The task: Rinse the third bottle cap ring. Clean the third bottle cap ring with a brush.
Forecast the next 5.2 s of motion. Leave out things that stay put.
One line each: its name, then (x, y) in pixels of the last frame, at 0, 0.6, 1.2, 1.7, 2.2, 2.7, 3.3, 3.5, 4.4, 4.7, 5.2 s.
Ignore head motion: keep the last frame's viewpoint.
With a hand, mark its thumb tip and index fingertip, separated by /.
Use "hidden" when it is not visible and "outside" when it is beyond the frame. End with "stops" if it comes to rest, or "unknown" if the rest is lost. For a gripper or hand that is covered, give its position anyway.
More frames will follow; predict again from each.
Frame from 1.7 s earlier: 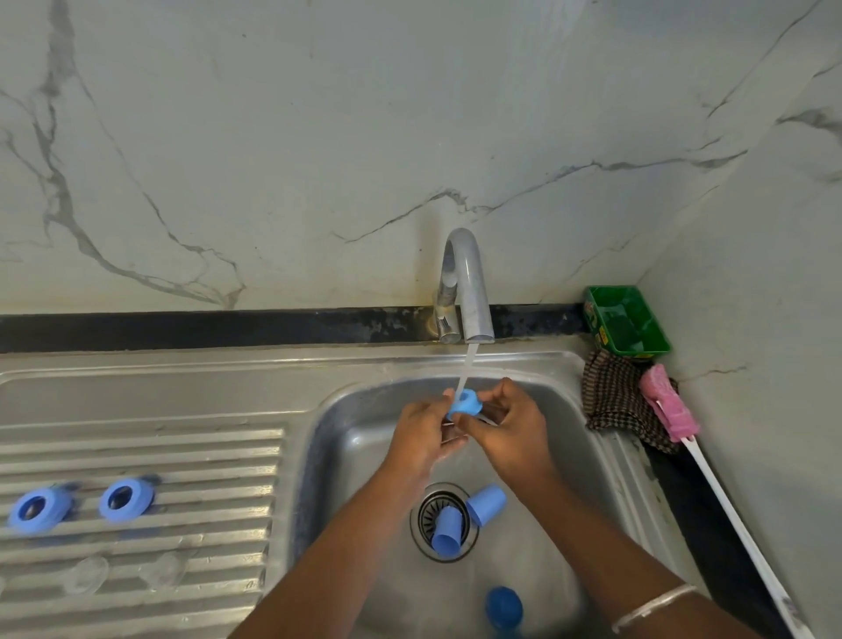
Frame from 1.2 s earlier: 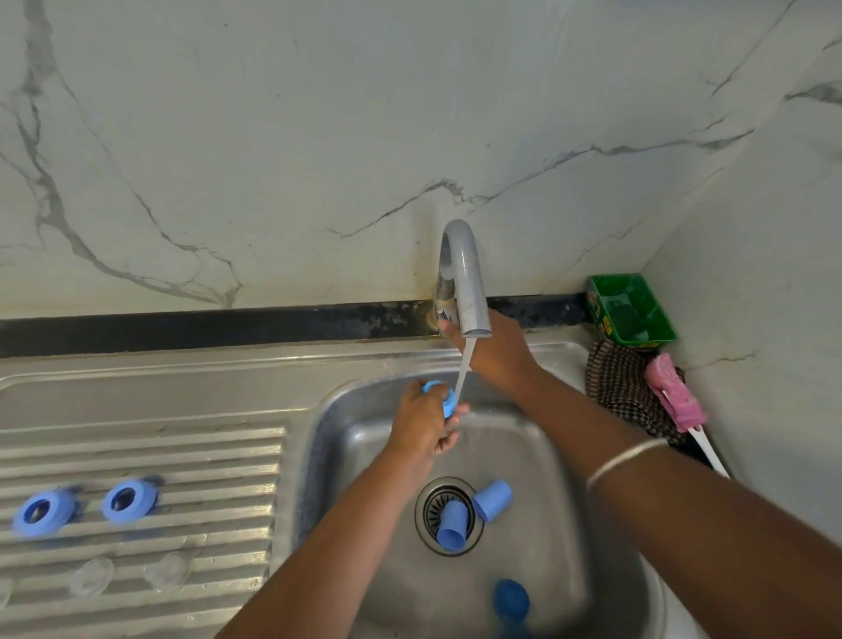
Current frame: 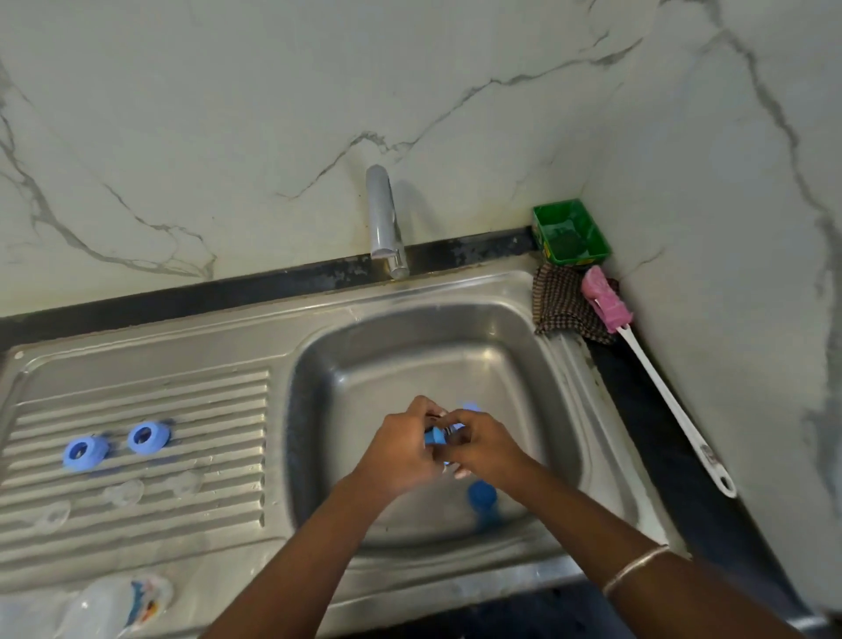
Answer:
light blue bottle cap ring: (437, 435) (486, 453) (471, 445) (456, 433) (436, 431) (402, 446) (376, 463) (367, 475) (375, 467) (369, 476) (377, 475)
pink sponge bottle brush with white handle: (657, 379) (657, 379) (657, 379) (649, 377) (630, 365) (478, 442) (433, 479) (428, 482) (542, 564) (447, 497) (558, 475)
left hand: (453, 458)/(445, 420) (455, 442)/(461, 462) (464, 422)/(480, 438) (440, 410)/(464, 428) (421, 410)/(442, 432) (386, 426)/(401, 438) (353, 434)/(382, 453) (346, 432)/(382, 463) (358, 447)/(374, 468) (348, 447)/(362, 479) (360, 451)/(383, 469)
right hand: (432, 458)/(432, 435) (476, 463)/(491, 438) (464, 472)/(459, 433) (592, 317)/(607, 302) (596, 327)/(614, 303) (444, 439)/(431, 403) (370, 460)/(369, 461) (362, 457)/(385, 504) (368, 493)/(376, 501) (368, 468)/(382, 499) (403, 499)/(370, 490)

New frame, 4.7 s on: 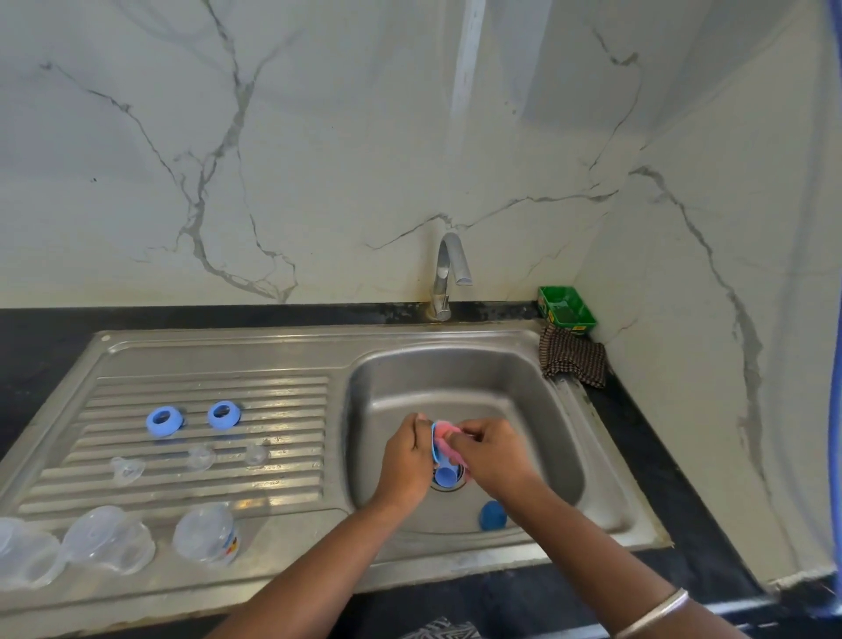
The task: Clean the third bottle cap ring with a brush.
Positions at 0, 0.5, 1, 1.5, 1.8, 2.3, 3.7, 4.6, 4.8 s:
light blue bottle cap ring: (435, 443) (438, 447) (433, 448) (445, 434) (437, 438) (427, 441) (442, 443) (429, 423) (427, 419)
pink sponge bottle brush with white handle: (493, 468) (581, 449) (560, 504) (506, 458) (550, 489) (541, 485) (499, 450) (564, 484) (565, 483)
left hand: (420, 419)/(430, 445) (426, 428)/(443, 442) (426, 408)/(458, 429) (434, 405)/(445, 433) (427, 413)/(444, 439) (419, 413)/(443, 441) (434, 409)/(458, 439) (431, 421)/(455, 433) (422, 404)/(451, 425)
right hand: (443, 428)/(451, 455) (465, 458)/(443, 445) (443, 455)/(435, 440) (452, 415)/(453, 433) (443, 411)/(437, 397) (435, 454)/(425, 424) (442, 421)/(436, 419) (445, 471)/(432, 445) (447, 463)/(435, 436)

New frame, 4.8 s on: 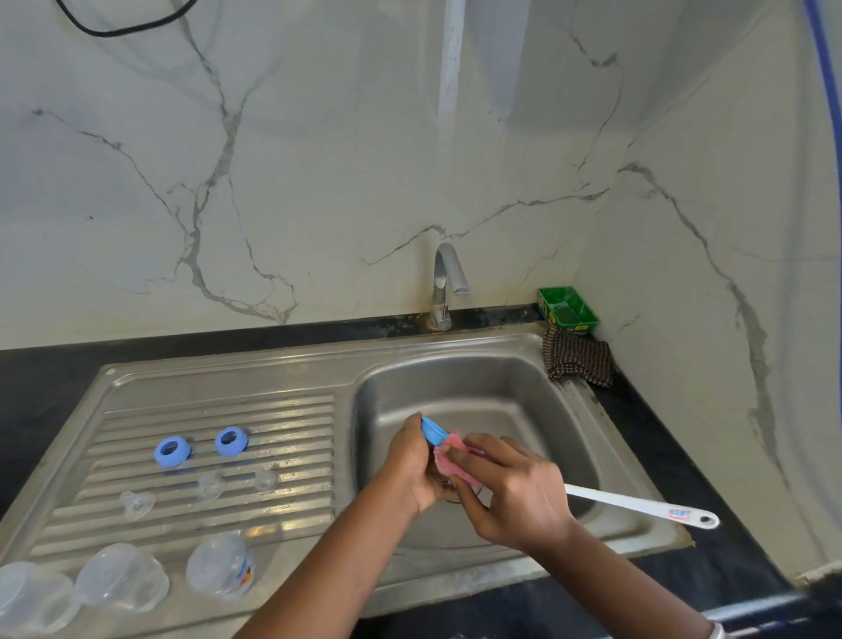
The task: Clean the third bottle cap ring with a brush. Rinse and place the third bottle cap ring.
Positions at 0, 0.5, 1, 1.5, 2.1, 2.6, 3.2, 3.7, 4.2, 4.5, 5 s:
light blue bottle cap ring: (434, 432) (425, 440) (435, 451) (439, 465) (431, 452) (459, 444) (501, 384) (491, 380) (449, 373) (448, 362) (449, 353)
pink sponge bottle brush with white handle: (576, 490) (567, 486) (569, 517) (491, 478) (538, 514) (564, 541) (611, 376) (624, 390) stops
left hand: (428, 418)/(458, 436) (424, 427)/(449, 441) (435, 413)/(462, 449) (432, 433)/(452, 465) (437, 437)/(445, 450) (449, 423)/(470, 445) (497, 362)/(504, 387) (478, 362)/(494, 376) (437, 361)/(455, 372) (437, 350)/(456, 355) (438, 340)/(454, 349)
right hand: (456, 476)/(442, 450) (453, 465)/(436, 443) (451, 453)/(444, 434) (437, 439)/(430, 429) (441, 440)/(438, 438) (484, 413)/(478, 432) (584, 359)/(576, 333) (557, 355)/(558, 338) (463, 309)/(460, 299) (440, 311)/(437, 317) (433, 309)/(440, 314)

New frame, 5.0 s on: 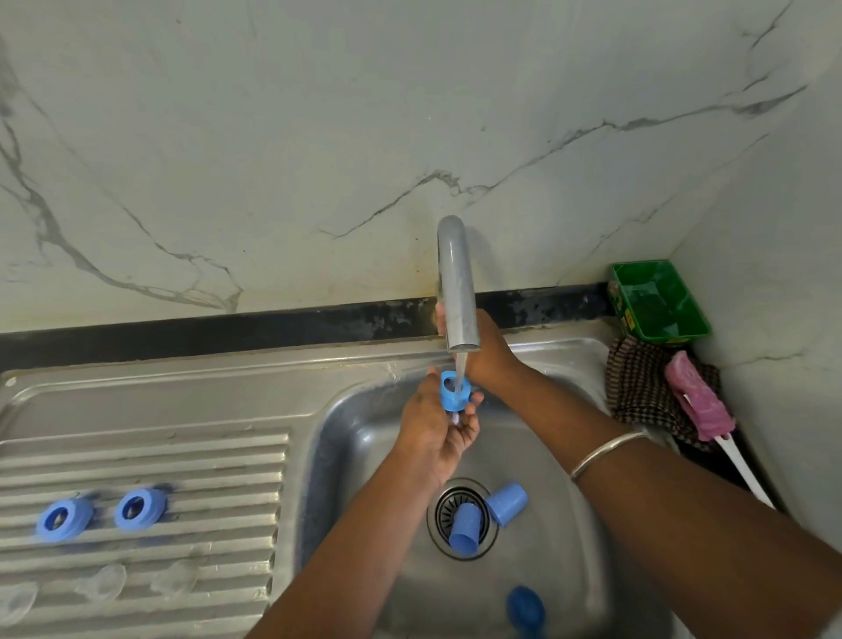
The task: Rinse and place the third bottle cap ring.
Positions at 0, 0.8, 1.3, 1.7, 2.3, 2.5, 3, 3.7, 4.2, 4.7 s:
light blue bottle cap ring: (454, 390) (456, 409) (464, 416) (456, 421) (463, 402) (451, 425) (411, 513) (439, 586) (406, 577) (288, 520)
left hand: (438, 368)/(463, 382) (477, 421)/(462, 404) (440, 424)/(458, 407) (438, 407)/(462, 420) (486, 396)/(471, 406) (480, 437)/(454, 418) (436, 533)/(413, 500) (426, 621)/(407, 555) (348, 598)/(353, 577) (294, 586)/(304, 578)
right hand: (436, 312)/(444, 327) (459, 415)/(463, 398) (453, 431)/(457, 409) (445, 438)/(456, 406) (447, 315)/(454, 326) (429, 329)/(441, 335) (484, 354)/(478, 372) (427, 606)/(439, 580) (390, 592)/(397, 539) (277, 547)/(288, 490)

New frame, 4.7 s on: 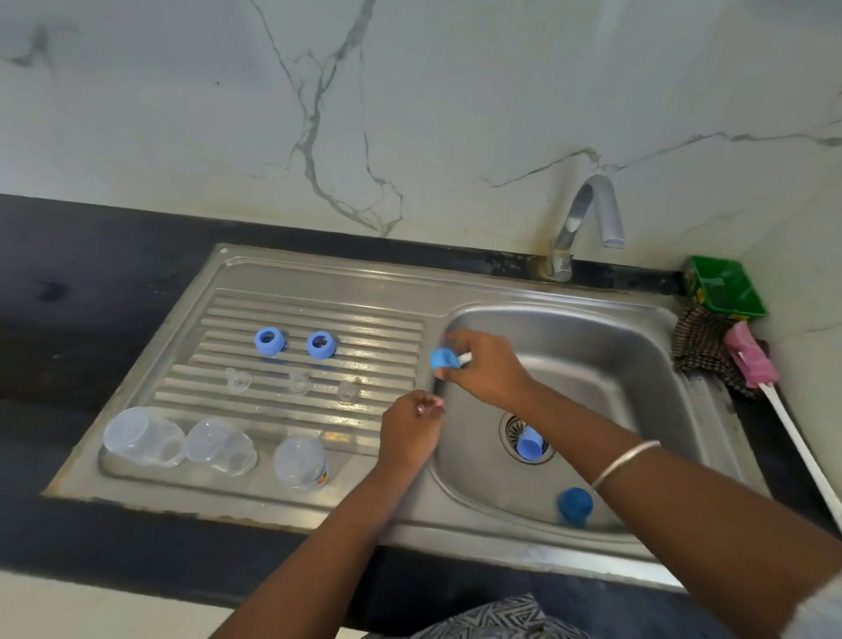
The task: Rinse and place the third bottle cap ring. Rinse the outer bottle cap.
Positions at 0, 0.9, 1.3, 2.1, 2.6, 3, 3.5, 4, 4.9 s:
light blue bottle cap ring: (445, 358) (370, 355) stops
dark blue outer bottle cap: (575, 503) (575, 503) (575, 503) (561, 489) (555, 374) (550, 337) (565, 320) (560, 319) (532, 332)
chrome tap handle: (559, 265) (559, 265) (559, 265) (559, 265) (559, 265) (559, 265) (565, 262) (567, 263) (578, 257)
left hand: (439, 405)/(445, 403) (423, 401)/(430, 398) (469, 414)/(473, 415) (535, 437)/(536, 441) (567, 364)/(555, 375) (575, 341)/(557, 327) (584, 331)/(574, 305) (581, 331)/(569, 309) (520, 313)/(537, 331)
right hand: (437, 373)/(442, 343) (389, 351)/(386, 324) (551, 445)/(545, 446) (567, 486)/(561, 476) (560, 385)/(572, 373) (595, 276)/(593, 263) (564, 253)/(550, 263) (555, 258)/(550, 269) (534, 312)/(534, 334)

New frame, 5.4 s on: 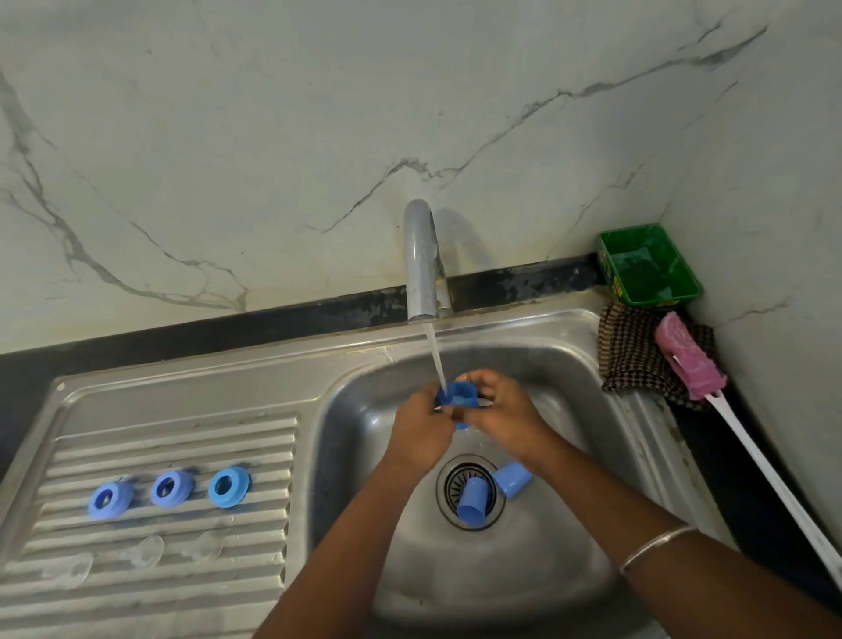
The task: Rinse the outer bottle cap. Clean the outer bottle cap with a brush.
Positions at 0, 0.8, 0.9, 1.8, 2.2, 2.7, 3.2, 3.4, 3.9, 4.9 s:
pink sponge bottle brush with white handle: (749, 440) (749, 440) (749, 440) (749, 440) (749, 440) (749, 440) outside (831, 587) outside hidden
dark blue outer bottle cap: (458, 399) (448, 390) (442, 395) (445, 405) (450, 448) (465, 462) (461, 476) (456, 478) (443, 502) (424, 557)
left hand: (449, 413)/(462, 398) (421, 399)/(441, 408) (427, 380)/(456, 397) (463, 428)/(448, 397) (458, 457)/(448, 418) (486, 460)/(462, 440) (485, 472)/(477, 457) (470, 462)/(466, 472) (429, 471)/(452, 485) (421, 508)/(448, 534)
right hand: (443, 411)/(454, 387) (426, 404)/(446, 373) (425, 409)/(444, 378) (434, 285)/(439, 300) (480, 378)/(495, 410) (591, 395)/(590, 393) (683, 386)/(692, 345) (643, 409)/(648, 352) (484, 514)/(458, 446) (454, 591)/(433, 516)

